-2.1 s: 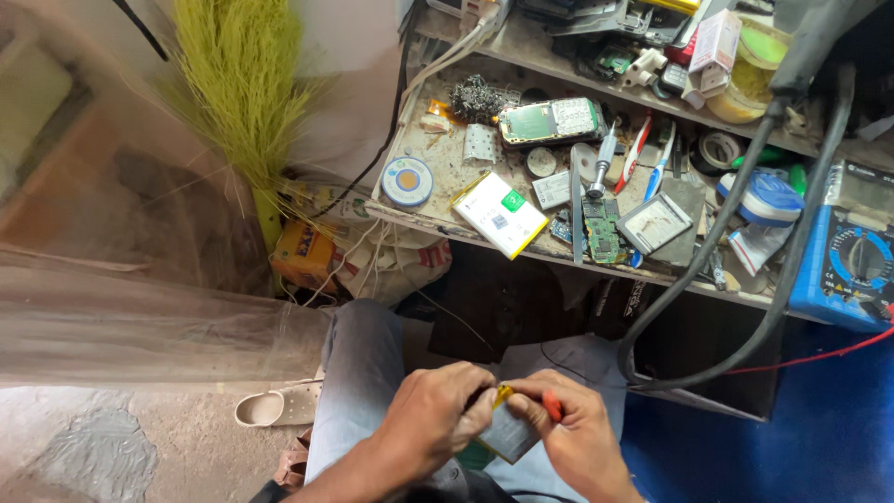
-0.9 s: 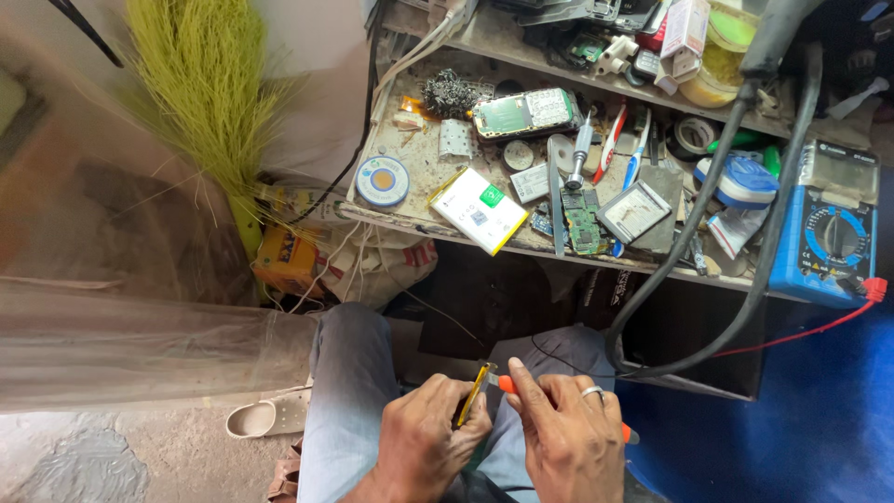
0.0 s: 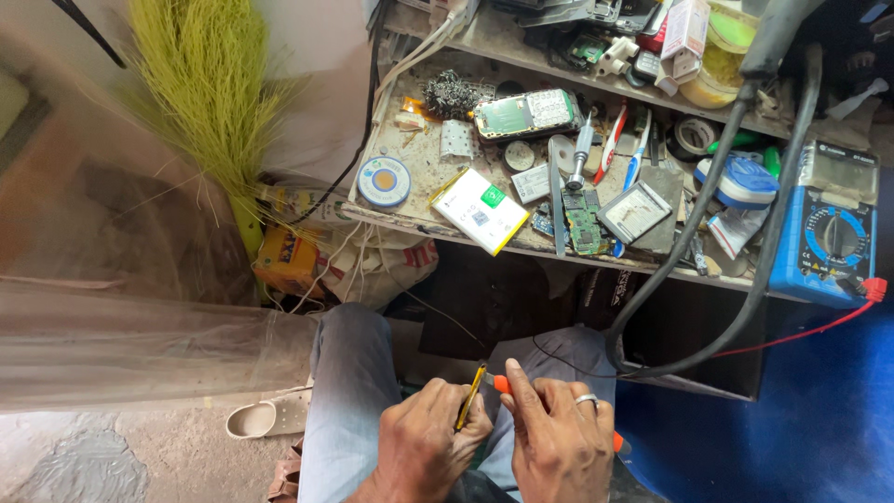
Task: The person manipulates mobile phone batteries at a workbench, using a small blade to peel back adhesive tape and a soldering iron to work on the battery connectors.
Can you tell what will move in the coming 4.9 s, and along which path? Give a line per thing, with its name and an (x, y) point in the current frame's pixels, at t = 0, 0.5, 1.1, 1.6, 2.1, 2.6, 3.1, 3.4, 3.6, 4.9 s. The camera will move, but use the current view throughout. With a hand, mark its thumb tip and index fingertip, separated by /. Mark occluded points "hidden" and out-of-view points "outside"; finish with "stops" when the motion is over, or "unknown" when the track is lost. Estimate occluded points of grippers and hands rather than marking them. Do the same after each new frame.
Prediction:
yellow-edged phone battery: (469, 398) (497, 401) (496, 417) (501, 404) (496, 404) (493, 406) (497, 393) (497, 393) (495, 396) (466, 407)
orange utility knife: (550, 408) (545, 392) (553, 394) (561, 392) (557, 390) (551, 392) (557, 385) (556, 385) (554, 388) (499, 410)
left hand: (477, 393)/(465, 399) (482, 405)/(480, 399) (471, 395)/(482, 402) (468, 397)/(464, 383) (461, 389)/(460, 390) (460, 398)/(462, 406) (451, 407)/(459, 415) (454, 404)/(460, 412) (452, 404)/(458, 416) (458, 411)/(453, 411)
right hand: (506, 397)/(512, 361) (516, 395)/(529, 359) (510, 398)/(500, 398) (513, 391)/(507, 387) (511, 390)/(505, 388) (511, 388)/(501, 389) (520, 376)/(509, 376) (519, 377)/(508, 378) (522, 381)/(508, 382) (473, 404)/(444, 394)

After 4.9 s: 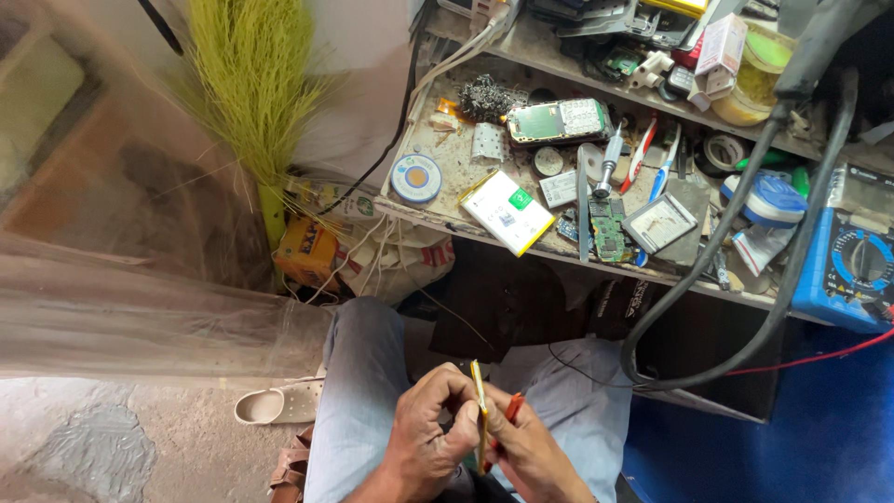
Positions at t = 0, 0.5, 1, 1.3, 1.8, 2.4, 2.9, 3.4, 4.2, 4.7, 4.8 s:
yellow-edged phone battery: (481, 405) (487, 408) (507, 412) (527, 388) (515, 389) (522, 387) (527, 385) (541, 381) (510, 372) (479, 382) (480, 379)
orange utility knife: (511, 411) (511, 425) (491, 469) (551, 417) (544, 427) (549, 425) (555, 423) (567, 421) (545, 415) (542, 375) (536, 371)
curled yellowish tape strip: hidden (478, 400) (421, 365) (414, 383) hidden hidden (437, 319) hidden hidden hidden hidden
left hand: (474, 407)/(469, 407) (470, 405)/(465, 405) (405, 382)/(409, 390) (385, 402)/(378, 409) (429, 382)/(427, 385) (423, 354)/(428, 361) (415, 320)/(444, 301) (410, 312)/(402, 297) (480, 359)/(489, 358) (471, 349)/(478, 356) (472, 350)/(477, 354)
right hand: (487, 403)/(457, 391) (481, 432)/(468, 427) (522, 415)/(471, 384) (506, 421)/(516, 350) (489, 413)/(538, 340) (499, 414)/(546, 342) (506, 408)/(554, 340) (520, 400)/(574, 341) (493, 431)/(557, 357) (540, 390)/(540, 355) (534, 381)/(535, 349)

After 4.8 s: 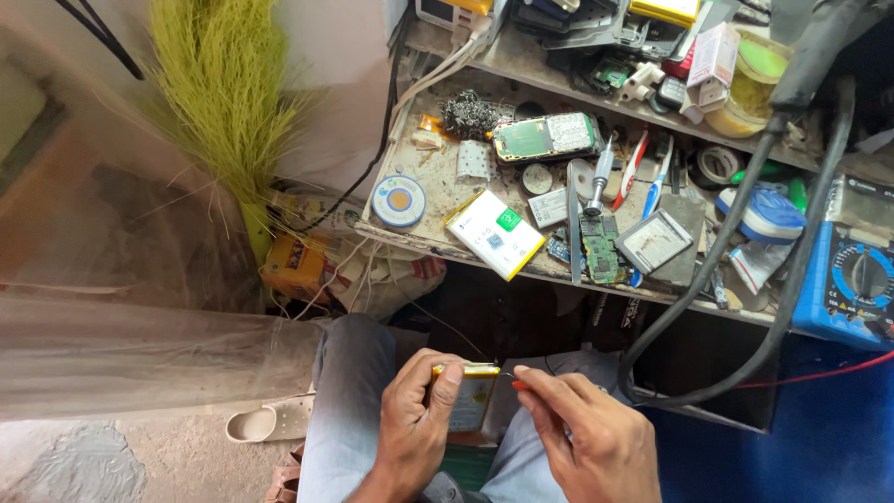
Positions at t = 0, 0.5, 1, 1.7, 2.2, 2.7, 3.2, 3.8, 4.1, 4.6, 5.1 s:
yellow-edged phone battery: (468, 397) (467, 388) (466, 394) (471, 388) (474, 387) (476, 391) (480, 379) (434, 379) (425, 373) (413, 363) (449, 372)
orange utility knife: (524, 387) (514, 382) (536, 400) (546, 399) (536, 409) (529, 400) (525, 420) (724, 251) (674, 224) (746, 209) (665, 289)
whitish adhesive strip: hidden hidden hidden hidden (477, 382) (479, 384) (478, 404) hidden hidden hidden hidden
left hand: (459, 368)/(465, 371) (464, 376)/(467, 368) (463, 379)/(465, 373) (470, 383)/(471, 369) (478, 394)/(472, 365) (478, 400)/(469, 369) (466, 403)/(469, 363) (432, 364)/(429, 348) (421, 358)/(421, 343) (399, 346)/(407, 332) (435, 352)/(434, 338)
right hand: (522, 397)/(522, 365) (510, 391)/(508, 359) (512, 395)/(508, 359) (513, 393)/(513, 362) (494, 376)/(504, 364) (492, 382)/(494, 382) (489, 416)/(487, 419) (674, 248)/(672, 273) (639, 237)/(667, 244) (701, 208)/(731, 221) (617, 258)/(626, 264)

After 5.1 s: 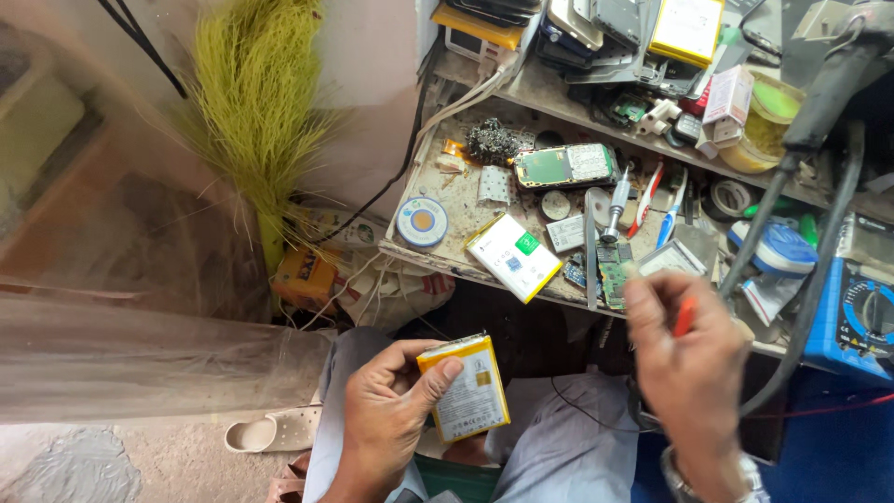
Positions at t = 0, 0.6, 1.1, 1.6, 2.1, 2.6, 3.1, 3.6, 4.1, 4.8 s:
yellow-edged phone battery: (465, 387) (474, 387) (449, 399) (448, 399) (446, 399) (477, 380) (497, 370) (514, 355) (527, 351) (510, 412)
orange utility knife: (684, 317) (655, 361) (691, 257) (716, 244) (704, 229) (656, 188) (675, 217) stops
left hand: (453, 367)/(452, 352) (458, 371)/(453, 355) (435, 385)/(429, 366) (435, 384)/(428, 367) (434, 383)/(427, 364) (459, 375)/(452, 358) (498, 428)/(497, 407) (484, 417)/(493, 397) (476, 397)/(469, 375) (464, 392)/(466, 384)
right hand: (635, 284)/(643, 290) (623, 324)/(611, 333) (665, 275)/(705, 287) (665, 259)/(705, 284) (668, 268)/(727, 271) (663, 204)/(669, 181) (540, 357)/(496, 357) (539, 352)/(516, 344) (557, 357)/(536, 343) (513, 407)/(517, 393)

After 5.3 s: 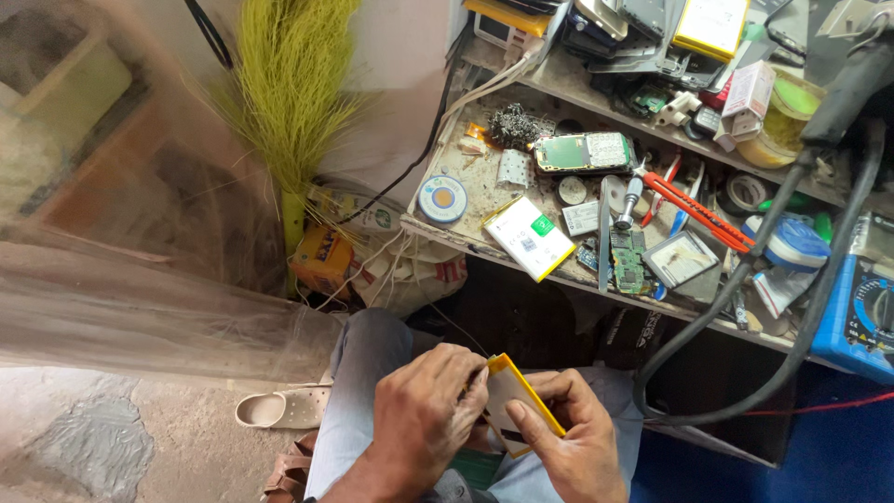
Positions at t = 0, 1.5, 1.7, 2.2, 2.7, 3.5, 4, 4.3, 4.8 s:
yellow-edged phone battery: (517, 405) (501, 408) (496, 412) (504, 406) (510, 422) (504, 420) (505, 417) (506, 419) (506, 426)
left hand: (485, 375)/(478, 366) (482, 402)/(481, 382) (487, 400)/(476, 378) (492, 384)/(492, 371) (498, 396)/(501, 381) (504, 399)/(503, 385) (502, 401)/(493, 385) (503, 410)/(494, 391) (498, 407)/(494, 387)
right hand: (515, 410)/(526, 399) (498, 423)/(506, 381) (497, 413)/(512, 385) (509, 397)/(522, 395) (532, 406)/(543, 389) (530, 403)/(541, 394) (529, 405)/(540, 392) (528, 408)/(537, 397) (545, 416)/(536, 404)

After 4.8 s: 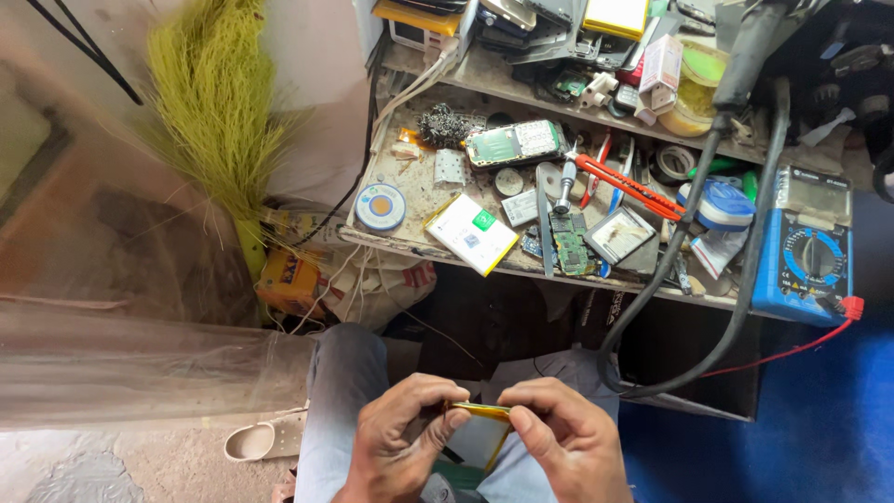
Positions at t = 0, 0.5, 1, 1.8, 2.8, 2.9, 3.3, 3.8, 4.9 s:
yellow-edged phone battery: (478, 433) (474, 419) (464, 414) (465, 389) (452, 403) (449, 400) (446, 397) (447, 403) (451, 413)
left hand: (466, 416)/(460, 395) (464, 406)/(465, 374) (459, 387)/(441, 361) (471, 400)/(469, 397) (452, 392)/(448, 368) (453, 393)/(451, 370) (455, 398)/(450, 371) (457, 404)/(453, 382) (454, 412)/(460, 386)
right hand: (519, 417)/(509, 405) (503, 420)/(500, 415) (490, 422)/(487, 403) (477, 419)/(490, 409) (473, 395)/(478, 374) (472, 389)/(481, 373) (472, 390)/(481, 381) (468, 393)/(480, 387) (483, 403)/(490, 393)

